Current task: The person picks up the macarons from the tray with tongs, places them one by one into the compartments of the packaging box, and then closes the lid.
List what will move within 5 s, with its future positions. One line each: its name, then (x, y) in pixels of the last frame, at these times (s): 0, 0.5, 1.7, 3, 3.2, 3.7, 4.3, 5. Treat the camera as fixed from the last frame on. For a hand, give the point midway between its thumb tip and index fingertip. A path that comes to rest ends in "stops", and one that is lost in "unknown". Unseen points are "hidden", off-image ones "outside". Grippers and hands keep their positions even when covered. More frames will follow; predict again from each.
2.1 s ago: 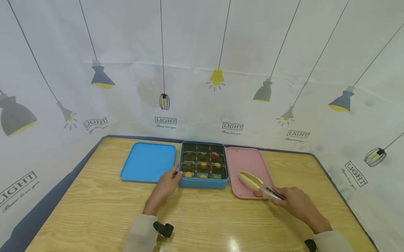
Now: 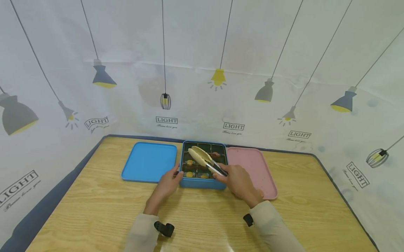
yellow-tipped metal tongs: (212, 165) (219, 165) (268, 184) (287, 195) (288, 195) (285, 195) (268, 177) (243, 165)
pink macaron: (260, 193) (260, 193) (260, 193) (259, 185) (259, 185) (259, 180) (246, 160) (224, 146)
right hand: (215, 168) (222, 168) (268, 185) (287, 196) (287, 197) (285, 196) (268, 180) (243, 169)

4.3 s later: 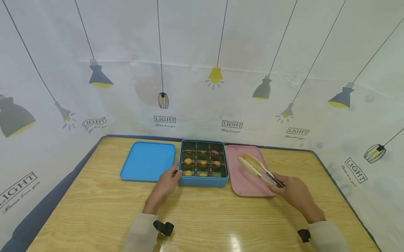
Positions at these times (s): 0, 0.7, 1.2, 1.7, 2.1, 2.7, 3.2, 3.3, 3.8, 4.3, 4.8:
yellow-tipped metal tongs: (267, 175) (241, 163) (223, 159) (210, 154) (208, 155) (216, 154) (228, 155) (231, 155) (250, 157) (267, 163) (280, 169)
pink macaron: (244, 157) (222, 145) (206, 143) (195, 138) (189, 151) stops
right hand: (266, 177) (242, 167) (227, 167) (213, 157) (211, 155) (218, 160) (228, 160) (230, 159) (248, 160) (265, 164) (276, 174)

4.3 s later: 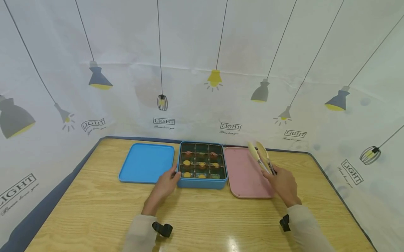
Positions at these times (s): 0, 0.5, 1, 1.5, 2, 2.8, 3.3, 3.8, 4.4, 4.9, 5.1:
yellow-tipped metal tongs: (265, 164) (279, 170) (284, 173) (287, 177) (288, 179) (289, 183) stops
left hand: (180, 165) (180, 165) (180, 165) (180, 165) (180, 165) (172, 162) (135, 158) (122, 154) (124, 156) (128, 157) (130, 158)
right hand: (263, 165) (274, 176) (280, 180) (284, 182) (285, 184) (282, 174) (238, 152) (198, 147) (167, 159) (164, 166) (164, 165)

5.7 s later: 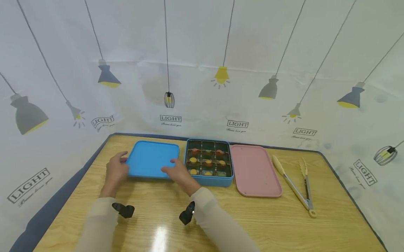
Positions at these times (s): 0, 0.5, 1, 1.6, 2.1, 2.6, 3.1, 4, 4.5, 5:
blue square box lid: (153, 160) (156, 150) (164, 145) (180, 142) (190, 134) (201, 130) (208, 138) (209, 151) stops
left hand: (130, 157) (133, 150) (140, 146) (156, 145) (165, 136) (175, 130) (186, 133) (195, 154) (195, 158) unknown
right hand: (169, 161) (175, 152) (189, 146) (206, 143) (215, 139) (228, 133) (230, 139) (226, 154) (227, 157) (226, 158)

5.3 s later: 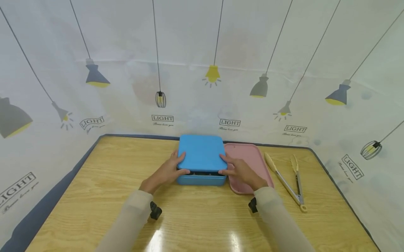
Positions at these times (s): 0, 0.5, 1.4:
left hand: (189, 158) (188, 165) (188, 167)

